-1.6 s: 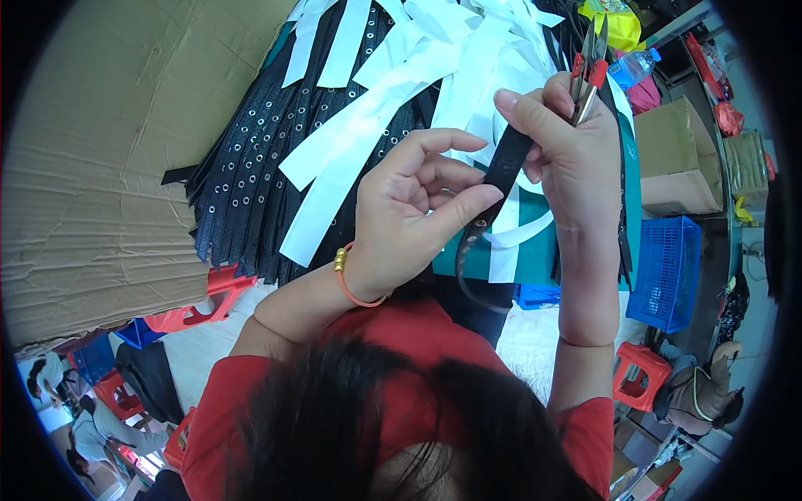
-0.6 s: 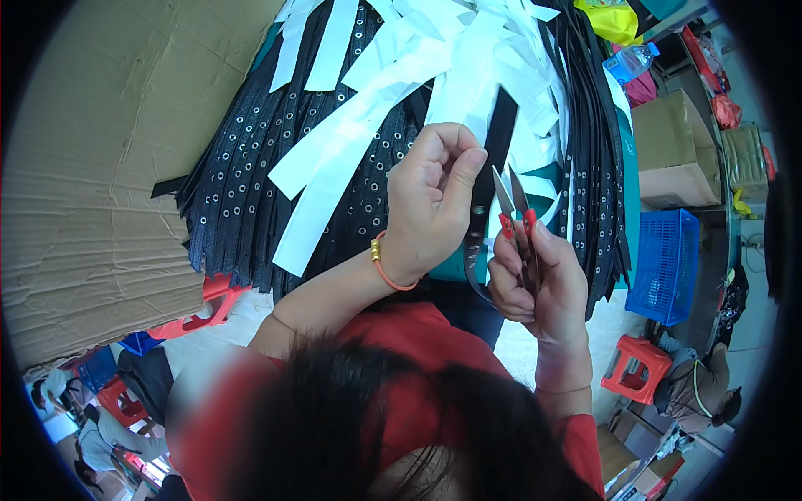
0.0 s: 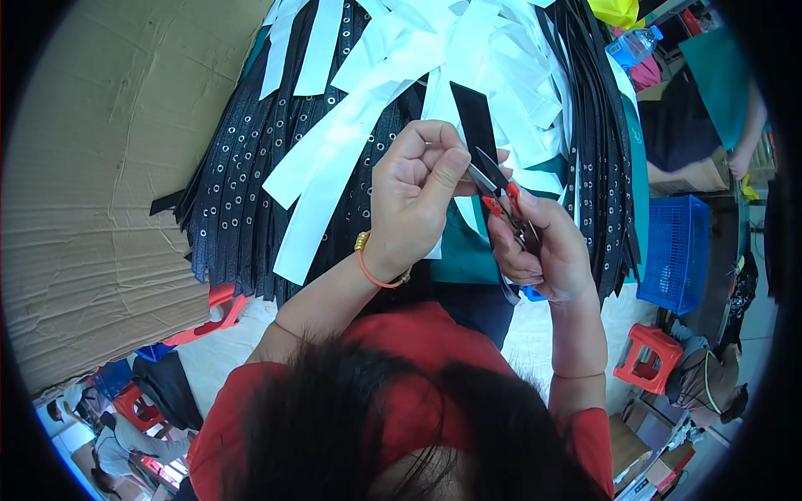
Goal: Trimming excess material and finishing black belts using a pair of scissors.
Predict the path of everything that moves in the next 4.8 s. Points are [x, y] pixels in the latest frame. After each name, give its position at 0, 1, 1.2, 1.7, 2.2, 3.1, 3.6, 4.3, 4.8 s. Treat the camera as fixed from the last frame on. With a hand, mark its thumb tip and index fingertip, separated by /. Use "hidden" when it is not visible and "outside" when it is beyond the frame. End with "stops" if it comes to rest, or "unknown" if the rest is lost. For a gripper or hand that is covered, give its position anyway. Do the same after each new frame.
red-handled thread snips: [504, 200] [492, 172] [486, 177] [479, 172] [601, 328] hidden hidden [618, 423] [701, 251]
black belt with metal eyelets: [496, 238] [475, 214] [472, 219] hidden hidden hidden hidden [619, 392] [443, 324]
left hand: [458, 149]/[465, 142] [446, 143]/[441, 135] [447, 152]/[442, 143] [444, 147]/[443, 140] [457, 229]/[465, 242] [609, 265]/[610, 250] [598, 243]/[591, 222] [584, 418]/[620, 380] [258, 348]/[300, 337]
right hand: [529, 184]/[514, 243] [513, 160]/[504, 211] [510, 162]/[503, 211] [479, 176]/[460, 182] [599, 316]/[580, 305] [572, 326]/[576, 317] [551, 294]/[556, 291] [619, 386]/[609, 411] [559, 284]/[642, 322]

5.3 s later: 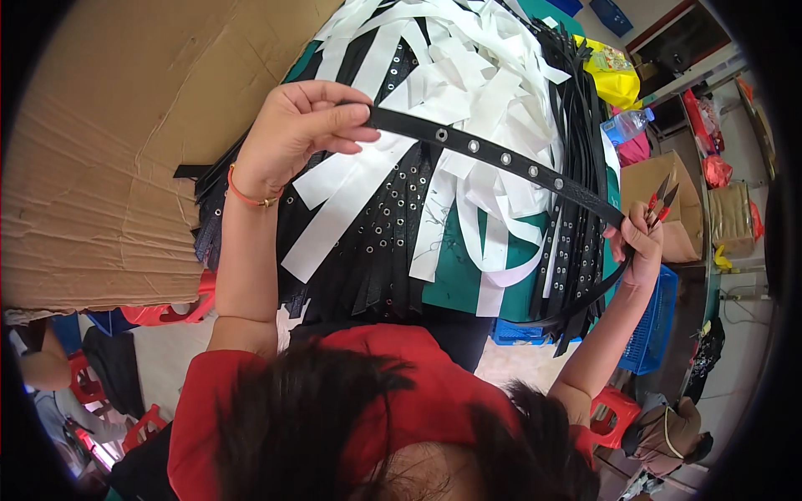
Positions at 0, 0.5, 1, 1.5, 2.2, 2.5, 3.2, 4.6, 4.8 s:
red-handled thread snips: [658, 209] [495, 267] [554, 195] [534, 204] [540, 235] [541, 239] [573, 198] [532, 284] [540, 289]
black belt with metal eyelets: [576, 194] [471, 219] [477, 221] [473, 222] [496, 195] [499, 203] [500, 250] [483, 264] [494, 268]
left hand: [357, 108]/[366, 102] [486, 128]/[460, 88] [494, 181]/[495, 124] [488, 207]/[498, 146] [503, 191]/[516, 144] [504, 198]/[523, 150] [498, 238]/[505, 169] [488, 159]/[517, 168] [490, 160]/[525, 173]
right hand: [626, 215]/[641, 232] [469, 267]/[491, 278] [542, 197]/[553, 189] [519, 209]/[542, 198] [488, 232]/[526, 236] [489, 236]/[524, 243] [521, 202]/[555, 212] [479, 298]/[509, 302] [491, 303]/[516, 306]

